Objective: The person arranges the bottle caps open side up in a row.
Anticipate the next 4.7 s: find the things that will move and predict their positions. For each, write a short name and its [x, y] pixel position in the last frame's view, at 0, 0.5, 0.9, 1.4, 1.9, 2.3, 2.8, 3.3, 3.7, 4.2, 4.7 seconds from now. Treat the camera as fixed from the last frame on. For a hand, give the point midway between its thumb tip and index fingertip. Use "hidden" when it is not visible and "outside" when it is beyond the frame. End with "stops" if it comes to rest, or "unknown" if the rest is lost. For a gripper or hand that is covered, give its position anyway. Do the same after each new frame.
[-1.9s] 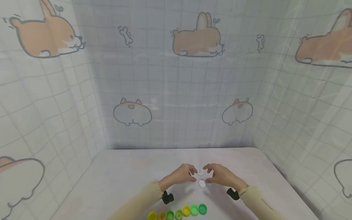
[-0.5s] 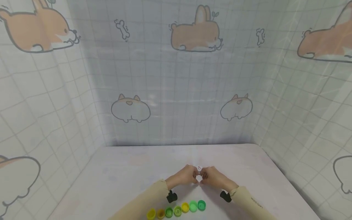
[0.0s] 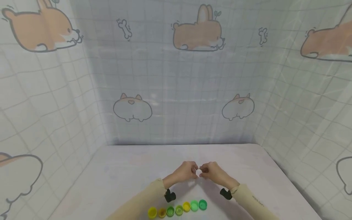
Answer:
white bottle cap: [199, 172] [198, 165] [196, 167] [196, 168] [197, 171] [203, 177] [211, 192] [212, 199] [209, 200] stops
left hand: [193, 176] [193, 169] [190, 168] [191, 171] [192, 174] [197, 181] [206, 197] [207, 205] [204, 205] [203, 206] [203, 208]
right hand: [194, 175] [194, 168] [192, 166] [192, 170] [194, 173] [201, 181] [209, 197] [210, 204] [207, 204] stops

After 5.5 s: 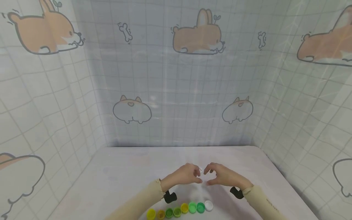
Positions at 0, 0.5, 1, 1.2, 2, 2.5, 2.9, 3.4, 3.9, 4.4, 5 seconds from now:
white bottle cap with printed mark: [200, 170] [200, 170] [200, 170] [200, 170] [199, 169] [196, 167] [195, 165] [195, 166] [194, 168] [195, 172] [208, 183]
left hand: [196, 182] [191, 174] [190, 171] [192, 172] [193, 173] [191, 171] [190, 168] [189, 169] [189, 171] [190, 175] [203, 187]
right hand: [201, 181] [198, 171] [196, 169] [196, 171] [195, 172] [192, 169] [192, 166] [191, 168] [189, 171] [192, 175] [206, 187]

